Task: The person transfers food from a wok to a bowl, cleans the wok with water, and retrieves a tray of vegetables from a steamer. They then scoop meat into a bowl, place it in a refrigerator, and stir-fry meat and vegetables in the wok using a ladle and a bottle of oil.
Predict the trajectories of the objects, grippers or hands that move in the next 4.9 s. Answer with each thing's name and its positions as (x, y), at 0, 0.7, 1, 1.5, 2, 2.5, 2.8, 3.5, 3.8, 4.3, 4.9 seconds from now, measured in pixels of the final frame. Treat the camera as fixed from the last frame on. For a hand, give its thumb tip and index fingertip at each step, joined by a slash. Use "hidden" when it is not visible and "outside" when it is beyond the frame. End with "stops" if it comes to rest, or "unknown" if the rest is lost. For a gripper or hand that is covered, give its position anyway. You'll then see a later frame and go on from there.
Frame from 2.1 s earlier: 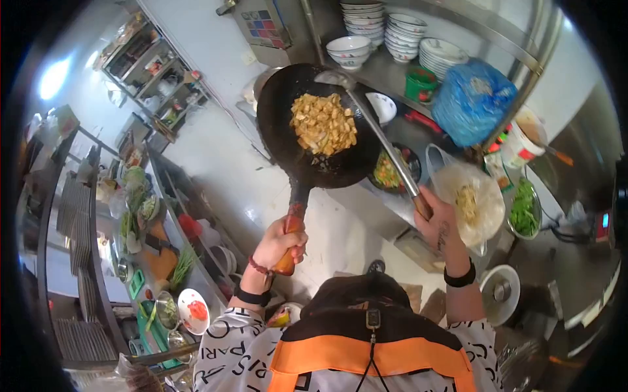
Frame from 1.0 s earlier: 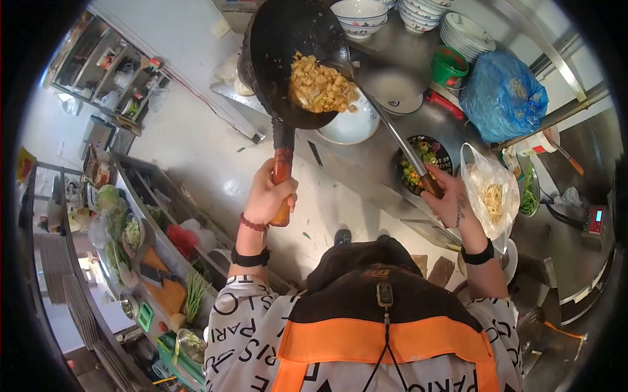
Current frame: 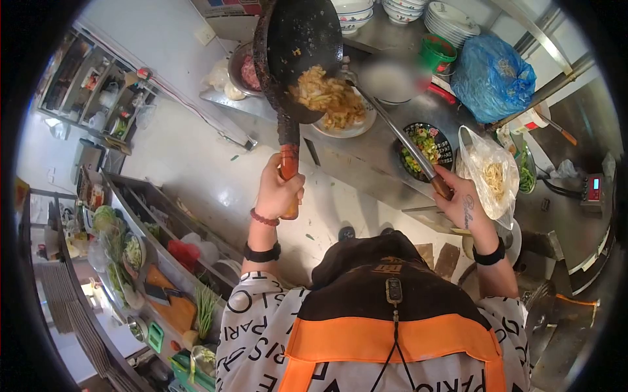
black wok with wooden handle: (297, 61) (300, 49) (299, 47) (294, 46) (427, 89) (515, 345) (496, 390) outside stops
long steel ladle with wooden grip: (394, 129) (390, 126) (392, 123) (382, 147) (459, 193) (483, 338) (474, 382) outside stops
left hand: (301, 178)/(296, 161) (296, 175)/(289, 154) (290, 172)/(284, 152) (288, 159)/(283, 142) (381, 231)/(380, 216) (478, 374)/(480, 368) outside outside stops
right hand: (440, 194)/(438, 164) (444, 189)/(439, 159) (457, 182)/(450, 155) (431, 213)/(430, 189) (477, 312)/(491, 285) outside/(473, 391) outside outside outside outside outside

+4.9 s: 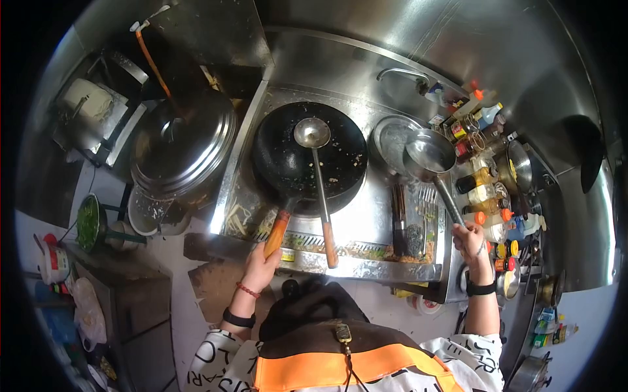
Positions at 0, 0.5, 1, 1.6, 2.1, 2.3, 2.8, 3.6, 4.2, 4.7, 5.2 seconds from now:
long steel ladle with wooden grip: (320, 188) (320, 188) (320, 188) (320, 188) (296, 199) (314, 214) (288, 196) (248, 230) stops
steel water scoop: (434, 165) (371, 165) (387, 145) (403, 152) stops
bamboo wok brush: (399, 218) (399, 218) (399, 218) (399, 218) (406, 209) (364, 158) (331, 164) (305, 168) (338, 184) (331, 145) (317, 147)
left hand: (279, 251)/(275, 253) (278, 251)/(268, 246) (282, 277)/(278, 273) (318, 251)/(337, 251) (299, 257)/(296, 250) (295, 257)/(314, 253) (284, 249)/(289, 246) (261, 293)/(259, 286) (271, 245)/(276, 244) stops
right hand: (457, 224)/(457, 231) (402, 235)/(407, 227) (417, 207)/(421, 201) (434, 197)/(440, 184) (409, 227)/(411, 217) (384, 186)/(386, 167) (349, 176)/(347, 161) (306, 184)/(311, 177) (349, 192)/(348, 174) (333, 159)/(335, 145) (321, 159)/(325, 148)

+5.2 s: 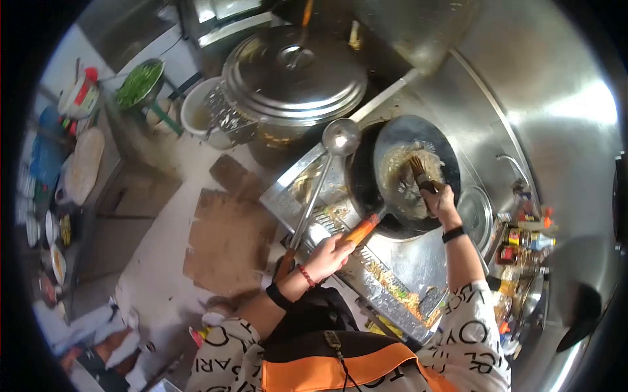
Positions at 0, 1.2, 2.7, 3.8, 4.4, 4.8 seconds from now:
black wok with wooden handle: (416, 172) (418, 175) (467, 218) (414, 174) stops
long steel ladle with wooden grip: (313, 199) (313, 199) (313, 199) (313, 199) (313, 199) (316, 216)
bamboo wok brush: (422, 176) (470, 213) (431, 280) stops
left hand: (355, 242)/(355, 245) (376, 247)/(372, 245) (378, 297)/(381, 282) (322, 268)/(327, 272) (288, 256)/(299, 257) (293, 305)/(287, 291)
right hand: (426, 192)/(432, 185) (481, 233)/(485, 220) (422, 310)/(440, 299) (390, 339)/(392, 332) (387, 332)/(387, 325) (349, 318)/(346, 308)

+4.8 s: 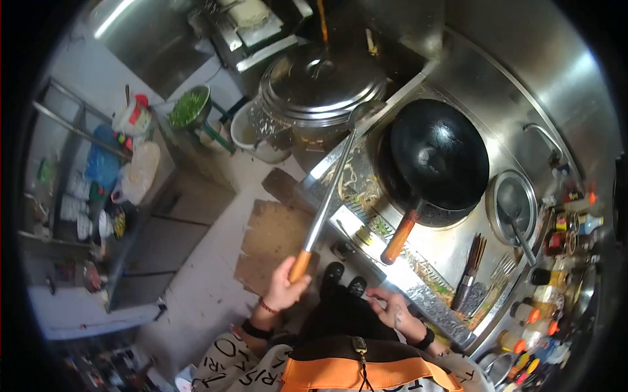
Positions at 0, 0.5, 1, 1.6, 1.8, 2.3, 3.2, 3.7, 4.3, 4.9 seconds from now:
black wok with wooden handle: (439, 157) (439, 157) (486, 171) (487, 194) (460, 198) (293, 201) hidden hidden hidden hidden
long steel ladle with wooden grip: (331, 188) (489, 259) (504, 315) (476, 238) (472, 221) hidden hidden hidden hidden hidden
steel bowl of minced meat: (93, 277) (93, 277) (93, 277) (93, 277) (93, 277) (93, 277) (93, 277) (94, 280) (101, 259) hidden
steel steamer cabinet door: hidden hidden hidden (54, 283) (54, 283) (54, 283) (54, 283) (54, 283) (54, 283) (48, 302)
left hand: (310, 275)/(305, 262) (398, 237)/(411, 249) (429, 284)/(430, 273) (440, 284)/(436, 283) (438, 271)/(431, 275) (280, 244)/(285, 251) (138, 328)/(140, 327) (133, 325)/(134, 324) (114, 321)/(114, 320) (115, 343)/(116, 343)
right hand: (372, 302)/(370, 290) (446, 316)/(450, 312) (449, 359)/(455, 357) (464, 291)/(459, 283) (473, 264)/(463, 258) (266, 243)/(271, 243) (110, 270)/(112, 267) (103, 278)/(106, 279) (102, 243)/(103, 239) (45, 300)/(42, 293)

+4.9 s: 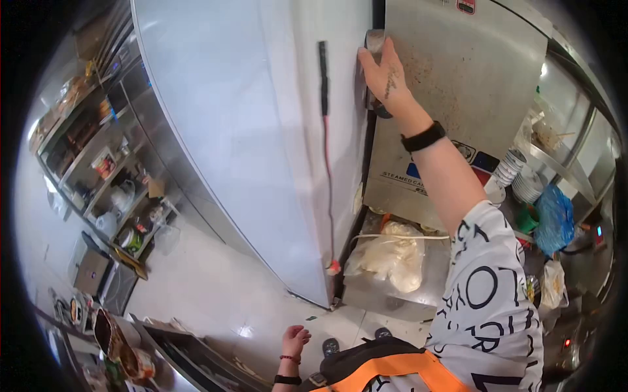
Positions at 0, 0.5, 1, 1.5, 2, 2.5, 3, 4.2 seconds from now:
steel steamer cabinet door: (456, 108) (561, 180) (584, 165) stops
steel tray of chopped vegetables: hidden (458, 66) (458, 66) (451, 62) (453, 65) (467, 73) (469, 85) (433, 290)
left hand: (305, 330)/(303, 327) (335, 315)/(335, 311) (337, 314)/(338, 312) (311, 324)/(311, 320) (313, 328)/(315, 325) (365, 291)/(367, 287) (376, 296)/(380, 292) (418, 356)/(415, 356)
right hand: (363, 53)/(380, 43) (610, 263)/(609, 237) (541, 204)/(564, 194) (487, 74)/(487, 65) (501, 105)/(502, 87) (539, 121)/(528, 129) (536, 138)/(521, 146) (500, 279)/(498, 269)

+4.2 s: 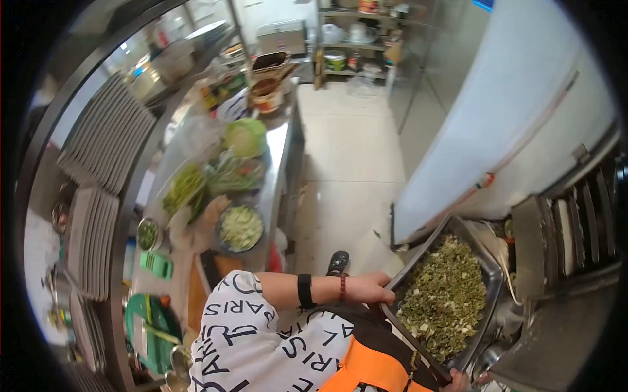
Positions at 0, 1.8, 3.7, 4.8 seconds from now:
steel tray of chopped vegetables: (444, 297) (166, 202) (157, 177) (157, 177)
left hand: (391, 300)/(387, 301) (182, 245)/(177, 250) (319, 254)/(312, 249) outside

